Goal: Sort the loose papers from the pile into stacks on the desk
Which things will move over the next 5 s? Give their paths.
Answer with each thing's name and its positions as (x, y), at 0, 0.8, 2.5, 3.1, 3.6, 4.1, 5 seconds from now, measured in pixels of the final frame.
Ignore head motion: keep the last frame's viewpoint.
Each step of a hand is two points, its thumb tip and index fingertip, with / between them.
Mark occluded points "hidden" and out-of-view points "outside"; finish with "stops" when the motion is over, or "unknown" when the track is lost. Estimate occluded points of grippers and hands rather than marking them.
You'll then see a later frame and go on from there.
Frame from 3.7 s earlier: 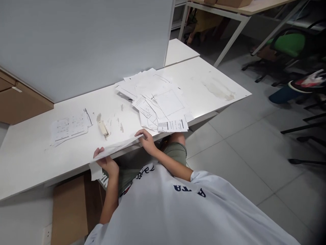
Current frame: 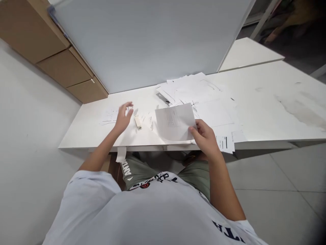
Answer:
white sheets with printed photo: (176, 122) (137, 127) (117, 114) stops
white sheet with printed border: (218, 112) (218, 112) (240, 108) (294, 143) (285, 154) (191, 111) (169, 136)
sheet with gray text block: hidden hidden (207, 108) (207, 112) (205, 116) (165, 131) hidden
left hand: (133, 109)/(133, 103) (124, 134)/(124, 133) (211, 120)/(214, 109) (221, 133)/(222, 119) (199, 124)/(206, 122) (147, 126)/(148, 122) (151, 125)/(155, 121)
right hand: (190, 129)/(188, 126) (155, 128)/(154, 124) (245, 125)/(240, 126) (310, 160)/(302, 158) (304, 162)/(295, 159) (186, 135)/(183, 135) (191, 141)/(181, 138)

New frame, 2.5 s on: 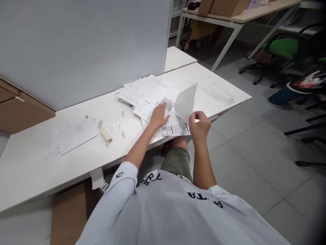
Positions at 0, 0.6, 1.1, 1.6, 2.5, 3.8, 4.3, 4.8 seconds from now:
white sheet with printed border: (186, 103) (220, 120) (219, 128) (154, 115) (143, 142) (129, 141) (129, 142) (124, 149)
sheet with gray text block: (165, 108) (166, 111) (166, 115) (138, 138) hidden hidden hidden hidden
left hand: (171, 117)/(170, 107) (180, 124)/(177, 114) (163, 123)/(168, 120) (118, 139)/(118, 134) (122, 137)/(125, 131) (112, 142)/(105, 136) (112, 144)/(108, 140) (111, 150)/(104, 149)
right hand: (193, 115)/(190, 116) (229, 128)/(225, 128) (227, 130)/(223, 130) (157, 136)/(154, 138) (162, 140)/(153, 139) (144, 134)/(145, 133) (146, 134)/(146, 134) (142, 138)/(141, 137)

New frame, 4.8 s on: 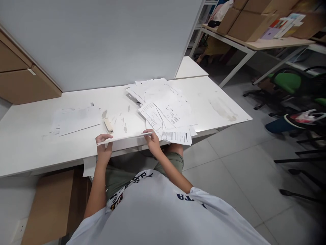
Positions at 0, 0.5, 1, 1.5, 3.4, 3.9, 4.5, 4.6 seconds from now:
white sheet with printed border: (126, 140) (125, 136) (129, 141) (134, 135) hidden (78, 115) stops
left hand: (112, 139)/(106, 136) (107, 141)/(97, 135) (110, 138)/(108, 134) (113, 120)/(112, 115) unknown
right hand: (145, 133)/(144, 132) (146, 137)/(144, 132) (145, 136)/(143, 127) (149, 130)/(147, 122) (180, 126)/(185, 118) (172, 121)/(177, 116) (170, 122)/(168, 119) (170, 121)/(168, 121)

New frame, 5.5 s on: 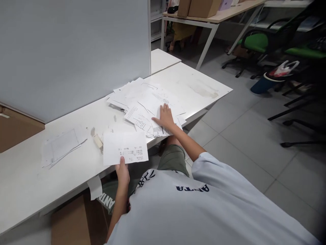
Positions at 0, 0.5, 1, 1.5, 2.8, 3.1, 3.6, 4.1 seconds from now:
white sheet with handwritten notes: (125, 148) (131, 149) (132, 151) (131, 157) (114, 160) (113, 162) (112, 162) hidden
white sheet with oval stamp: (158, 105) (159, 111) (159, 109) (134, 136) (115, 150) (117, 153) (116, 155) (117, 160)
left hand: (123, 156)/(118, 151) (127, 156)/(125, 153) (128, 159)/(126, 156) (124, 159)/(129, 152) (82, 175)/(91, 161) (86, 184)/(87, 170) (91, 175)/(89, 176) (96, 178)/(94, 179)
right hand: (152, 119)/(157, 110) (150, 130)/(152, 119) (146, 118)/(150, 107) (138, 145)/(139, 146) (130, 144)/(128, 144) (128, 146)/(127, 146) (127, 146)/(127, 146) (130, 151)/(131, 152)

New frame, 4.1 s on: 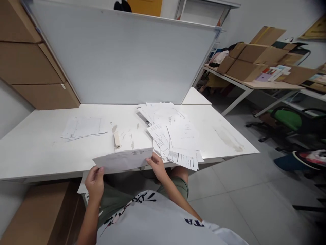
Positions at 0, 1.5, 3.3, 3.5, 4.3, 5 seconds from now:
white sheet with oval stamp: (124, 160) (138, 153) (94, 122) stops
white sheet with faint writing: (183, 135) (183, 135) (185, 132) (187, 132) (183, 131) (145, 135)
left hand: (102, 166)/(99, 166) (127, 136)/(130, 134) unknown
right hand: (145, 157)/(144, 158) (153, 149)/(153, 148) (174, 144)/(182, 140) (180, 141)/(183, 139) (173, 145)/(171, 147) (174, 147)/(175, 146)

